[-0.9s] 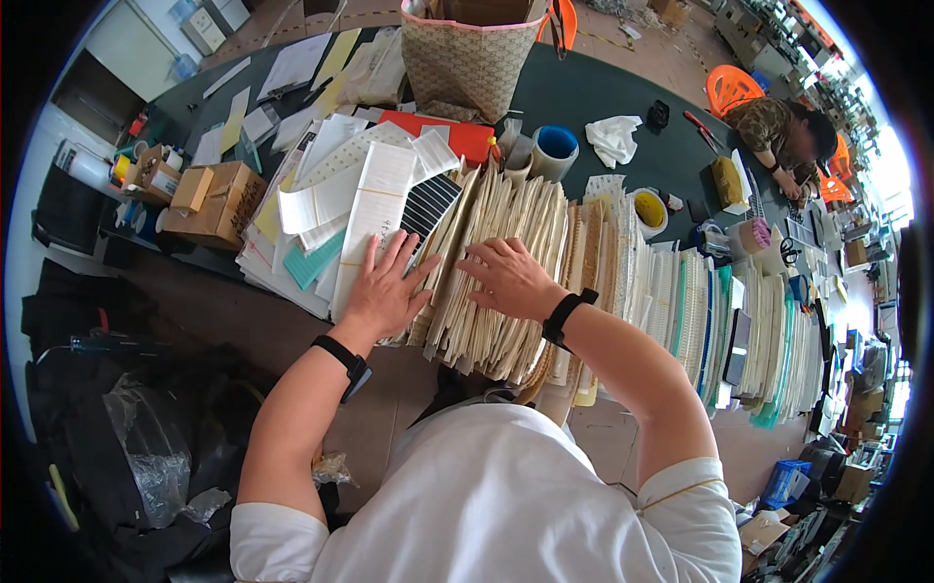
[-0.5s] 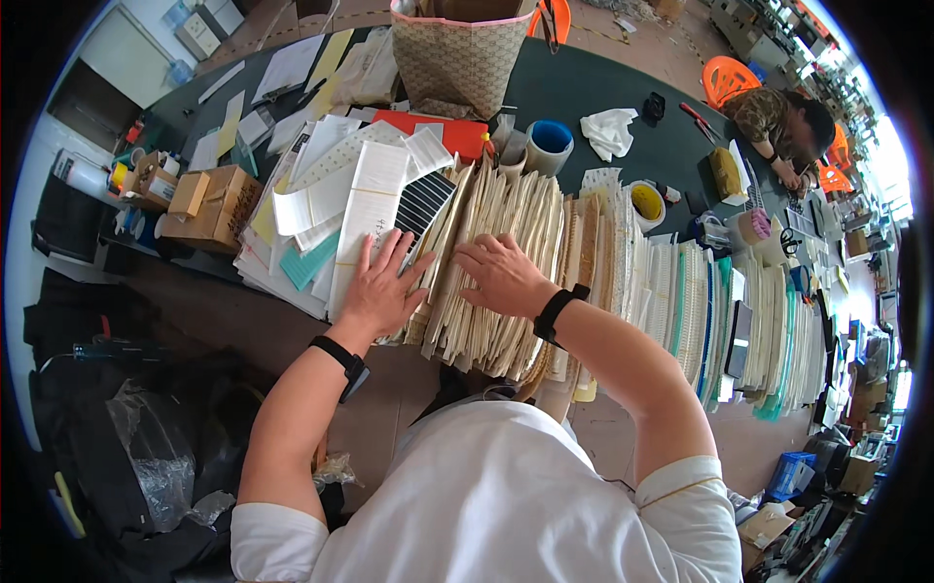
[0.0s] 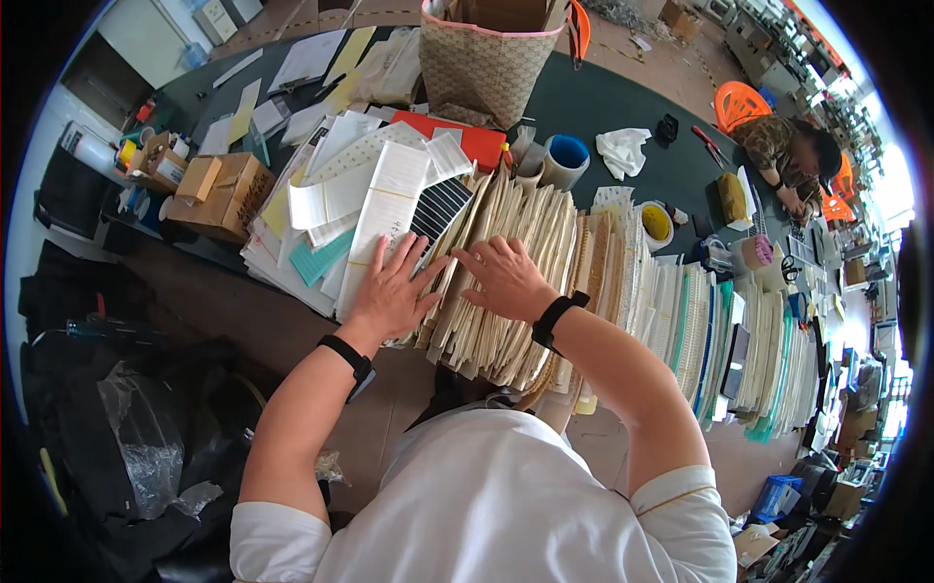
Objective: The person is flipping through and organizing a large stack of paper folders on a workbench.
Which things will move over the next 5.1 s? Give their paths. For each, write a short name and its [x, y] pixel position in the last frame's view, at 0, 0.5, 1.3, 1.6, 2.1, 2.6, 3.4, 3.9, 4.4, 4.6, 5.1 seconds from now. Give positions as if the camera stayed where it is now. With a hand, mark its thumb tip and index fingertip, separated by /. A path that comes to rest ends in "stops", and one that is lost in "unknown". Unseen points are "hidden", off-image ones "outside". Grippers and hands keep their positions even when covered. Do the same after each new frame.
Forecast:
left hand: [435, 295]/[446, 254] [443, 295]/[448, 254] [446, 296]/[454, 264] [445, 302]/[452, 267] [413, 294]/[428, 262] [412, 291]/[425, 260] [408, 282]/[422, 251] [406, 282]/[421, 252] [517, 322]/[536, 287] [547, 334]/[566, 300] [540, 328]/[558, 296]
right hand: [468, 296]/[458, 249] [486, 294]/[479, 255] [494, 268]/[482, 241] [488, 266]/[476, 242] [467, 310]/[464, 277] [460, 312]/[461, 275] [459, 314]/[457, 271] [439, 333]/[431, 287] [536, 384]/[566, 346] [560, 411]/[593, 381] [654, 436]/[666, 427]

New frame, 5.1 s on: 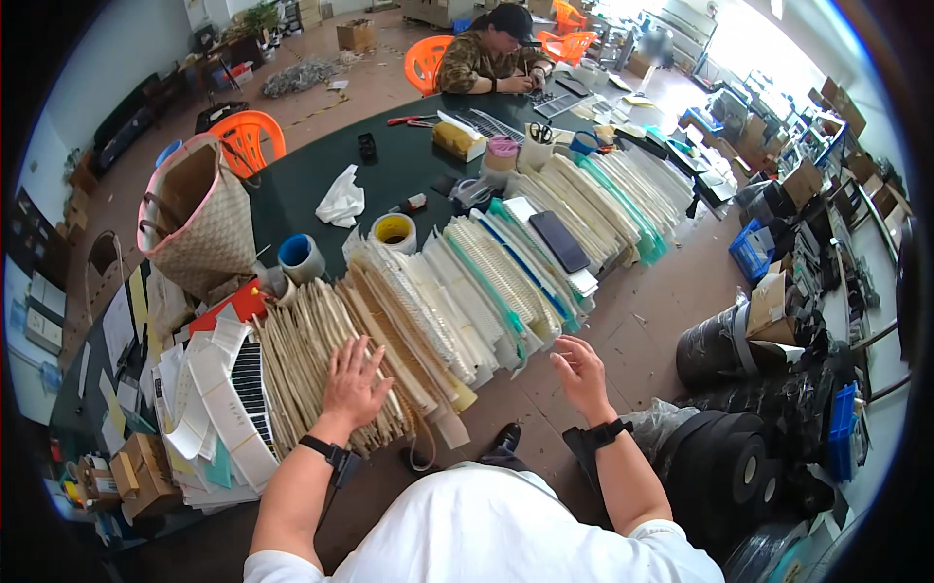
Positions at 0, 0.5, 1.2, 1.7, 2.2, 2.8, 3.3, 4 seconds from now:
left hand: [389, 380]/[380, 347] [370, 368]/[355, 335] [519, 286]/[499, 253] [499, 303]/[490, 264] unknown
right hand: [552, 358]/[556, 342] [604, 371]/[605, 360] [570, 343]/[568, 323] [534, 329]/[533, 298] [533, 330]/[526, 297] [535, 343]/[519, 310] [552, 291]/[562, 245] [576, 273]/[577, 242]

